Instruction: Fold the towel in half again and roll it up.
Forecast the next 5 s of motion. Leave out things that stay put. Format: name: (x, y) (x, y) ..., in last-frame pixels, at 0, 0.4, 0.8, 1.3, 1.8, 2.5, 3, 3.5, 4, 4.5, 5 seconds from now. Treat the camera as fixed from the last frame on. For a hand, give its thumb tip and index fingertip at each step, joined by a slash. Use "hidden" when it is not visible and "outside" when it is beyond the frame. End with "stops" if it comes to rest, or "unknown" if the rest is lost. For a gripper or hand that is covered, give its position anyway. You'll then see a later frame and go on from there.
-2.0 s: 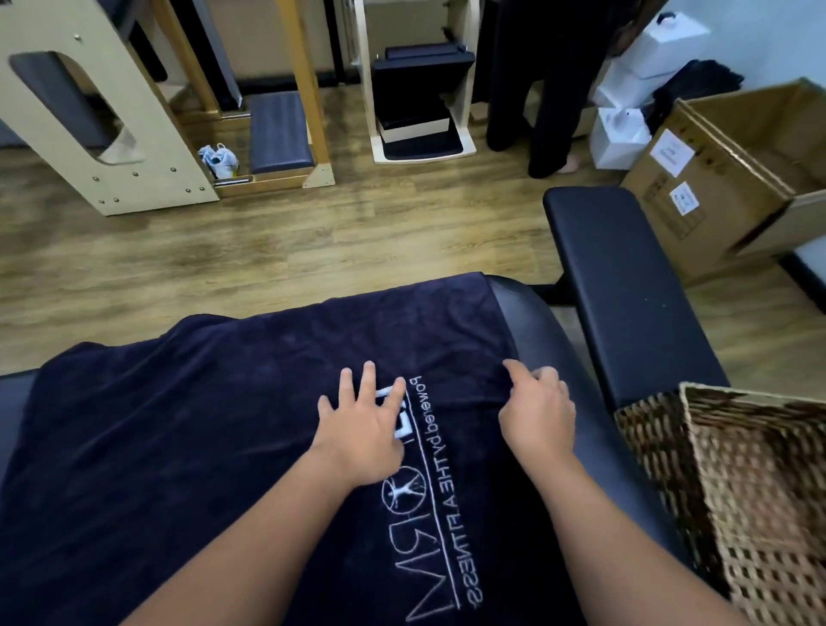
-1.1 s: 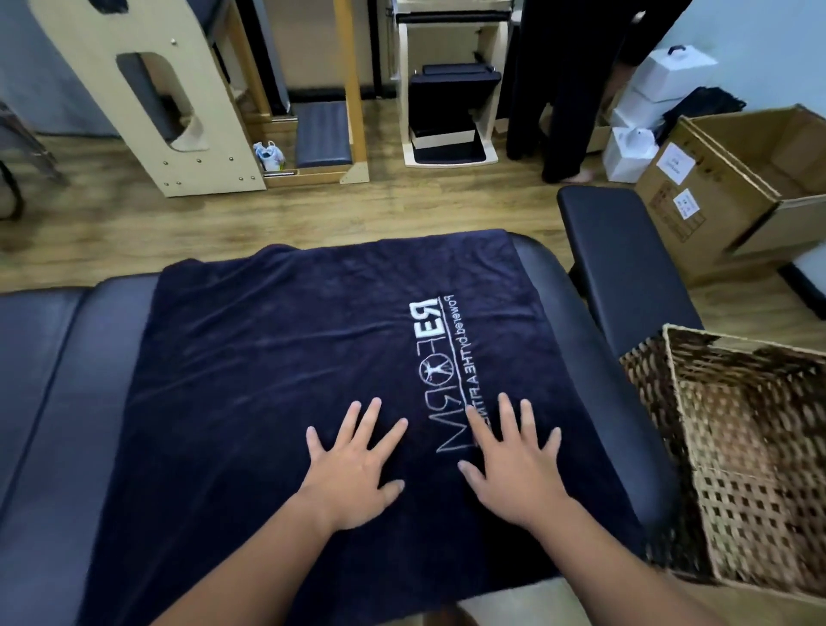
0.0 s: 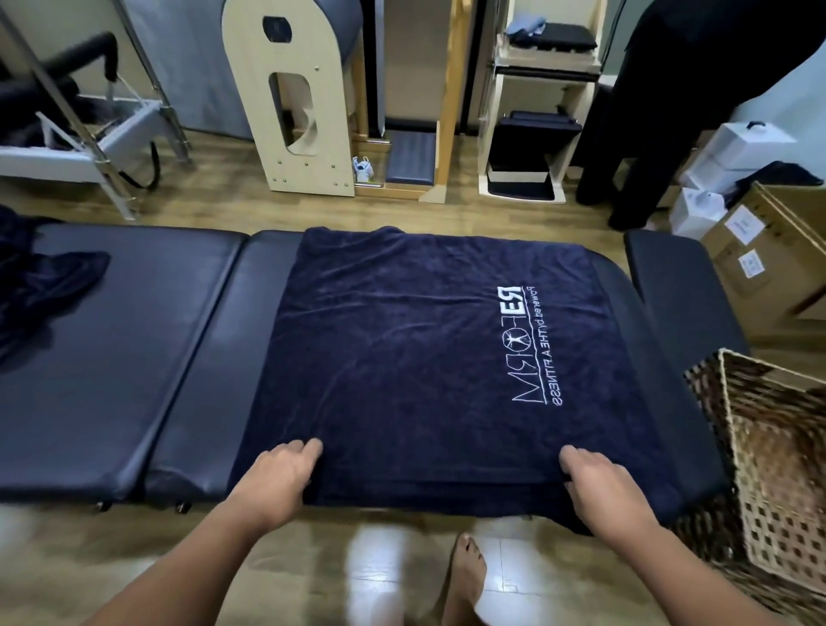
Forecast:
navy towel with white logo: (445, 361) (441, 339) (451, 298) (451, 281) (447, 286) (436, 346) (433, 341) (434, 341) (448, 333) (397, 334) (361, 342)
left hand: (300, 477)/(313, 466) (300, 402)/(314, 395) (320, 282)/(331, 279) (378, 311)/(377, 296) (366, 338)/(371, 331) (349, 418)/(354, 409) (289, 347)/(286, 325) (293, 274)/(282, 263) (277, 333)/(265, 341) (275, 333)/(266, 349) (248, 363)/(229, 386)
right hand: (570, 481)/(571, 477) (604, 433)/(590, 420) (588, 323)/(571, 313) (536, 298)/(524, 279) (531, 342)/(506, 315) (527, 416)/(505, 381) (530, 351)/(519, 308) (512, 275)/(519, 263) (382, 294)/(385, 278) (316, 278)/(327, 270) (282, 262)/(285, 261)

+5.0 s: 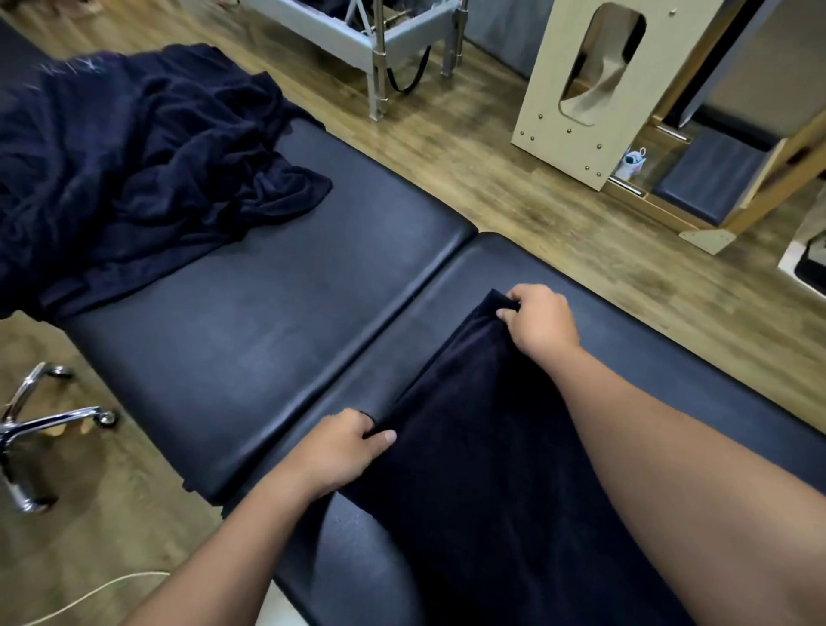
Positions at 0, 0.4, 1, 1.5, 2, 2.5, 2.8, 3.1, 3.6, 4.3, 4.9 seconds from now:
navy towel with white logo: (555, 529) (539, 519) (627, 568) (651, 578) (659, 570) (710, 599) (710, 599) outside outside (630, 552) (541, 472)
left hand: (394, 433)/(359, 453) (355, 440)/(372, 415) (548, 454)/(508, 372) (629, 425)/(619, 407) (731, 550)/(761, 497) outside outside outside outside (723, 458)/(758, 468) (496, 337)/(523, 334)
right hand: (503, 307)/(507, 307) (486, 302)/(498, 294) (623, 502)/(645, 456) outside outside outside outside outside outside outside (444, 483)/(486, 437)

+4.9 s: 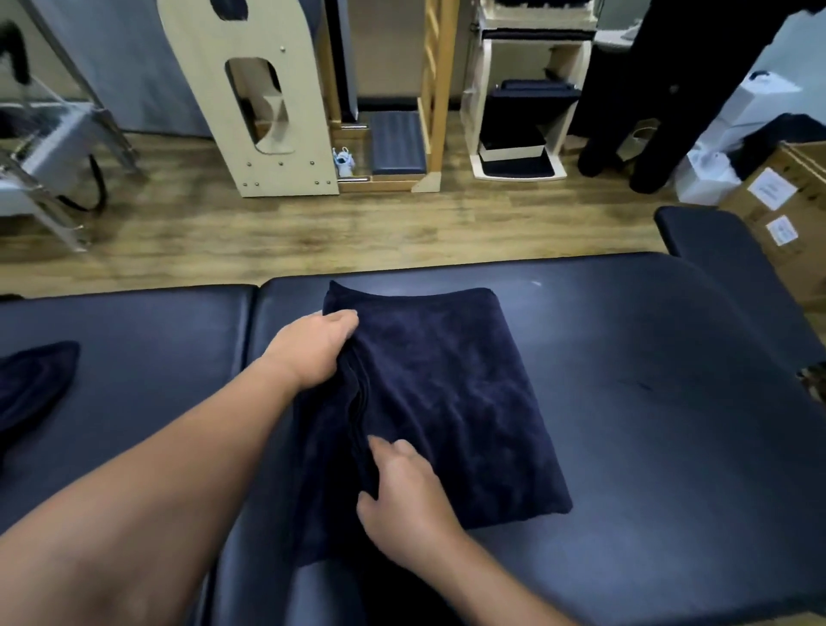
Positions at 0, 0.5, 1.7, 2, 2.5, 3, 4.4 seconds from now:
navy towel with white logo: (426, 413) (415, 414) (415, 414) (415, 414) (415, 416) (407, 373) (404, 349)
left hand: (326, 353)/(342, 336) (391, 418)/(388, 373) (415, 461)/(399, 420) (382, 566)/(367, 488) (310, 563)/(340, 529) (314, 398)/(317, 371) (372, 323)/(375, 283)
right hand: (364, 482)/(369, 424) (407, 462)/(408, 425) (462, 466)/(461, 409) (529, 551)/(499, 476) (572, 552)/(517, 482) (529, 379)/(529, 356) (473, 268)/(475, 285)

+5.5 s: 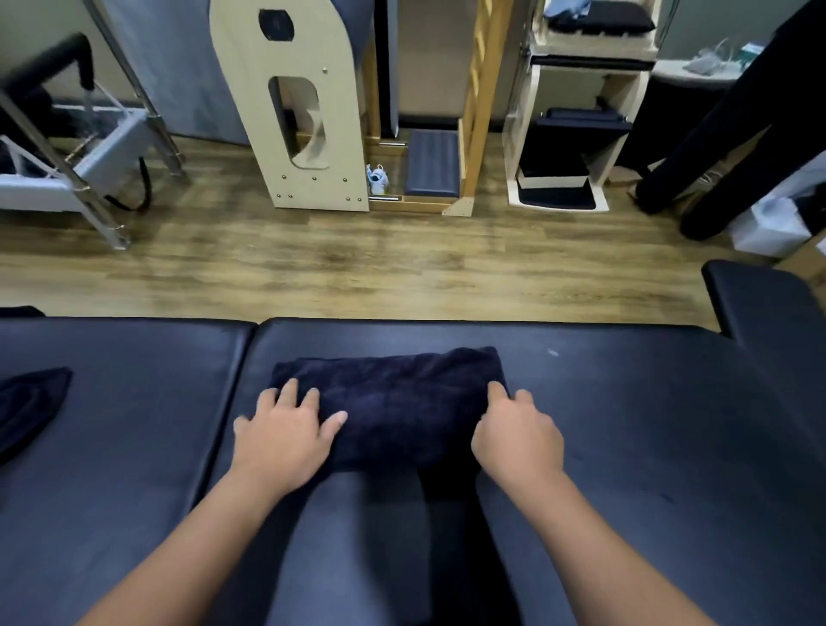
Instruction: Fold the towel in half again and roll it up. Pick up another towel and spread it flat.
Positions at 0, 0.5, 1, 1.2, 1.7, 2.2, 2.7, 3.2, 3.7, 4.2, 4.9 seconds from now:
navy towel with white logo: (394, 407) (429, 412) (627, 398) (681, 379) (704, 352) (670, 361) stops
left hand: (333, 409)/(315, 397) (370, 421)/(344, 382) (561, 453)/(536, 376) (614, 422)/(590, 357) (636, 386)/(611, 332) (557, 527)/(536, 520) outside outside outside outside outside
right hand: (488, 418)/(493, 394) (472, 472)/(509, 413) (652, 456)/(695, 409) (708, 439)/(748, 385) (723, 412)/(759, 359) (650, 531)/(653, 510) outside outside outside outside outside

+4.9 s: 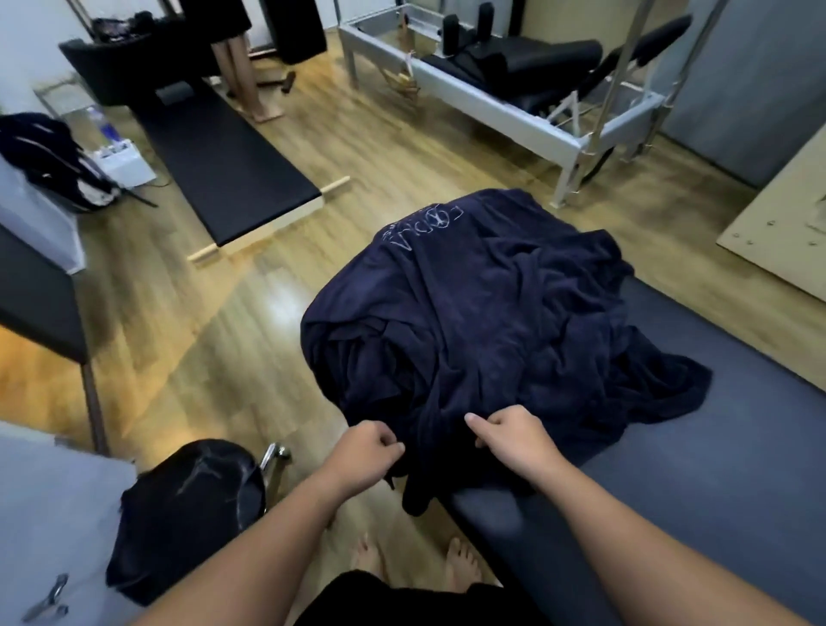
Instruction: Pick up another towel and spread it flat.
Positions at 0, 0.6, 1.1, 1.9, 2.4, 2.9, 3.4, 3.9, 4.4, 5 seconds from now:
navy towel with white logo: (516, 342) (511, 341) (509, 343) (518, 358) (566, 426) (709, 565) outside outside outside outside
left hand: (402, 446)/(396, 459) (473, 359)/(477, 353) (519, 354)/(520, 346) (577, 414)/(583, 408) (695, 484)/(699, 479) outside outside outside outside outside
right hand: (468, 415)/(486, 450) (497, 355)/(509, 373) (552, 432)/(552, 434) (558, 526)/(590, 524) outside outside outside outside outside outside

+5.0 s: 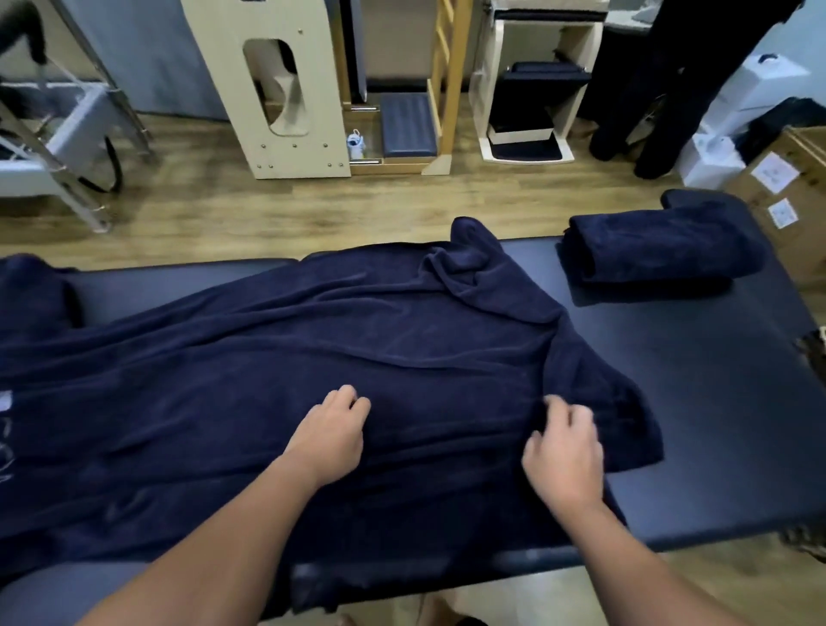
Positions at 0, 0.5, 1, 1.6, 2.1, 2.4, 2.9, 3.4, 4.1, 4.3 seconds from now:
navy towel with white logo: (348, 394) (301, 420) (258, 470) (274, 425) (237, 411) (194, 397) (204, 388) (208, 367) (221, 398) (204, 419)
left hand: (354, 432)/(361, 420) (235, 578)/(241, 558) outside (180, 476)/(134, 461) (75, 447)/(74, 435) outside (100, 330)/(90, 333) (112, 318)/(110, 293) (86, 569)/(118, 513) (70, 580)/(70, 566)
right hand: (537, 445)/(546, 413) (395, 550)/(394, 548) outside (314, 451)/(309, 418) (249, 405)/(248, 367) (172, 395)/(180, 371) (240, 302)/(247, 293) (200, 313)/(210, 300) (193, 521)/(190, 491) (159, 604)/(189, 564)

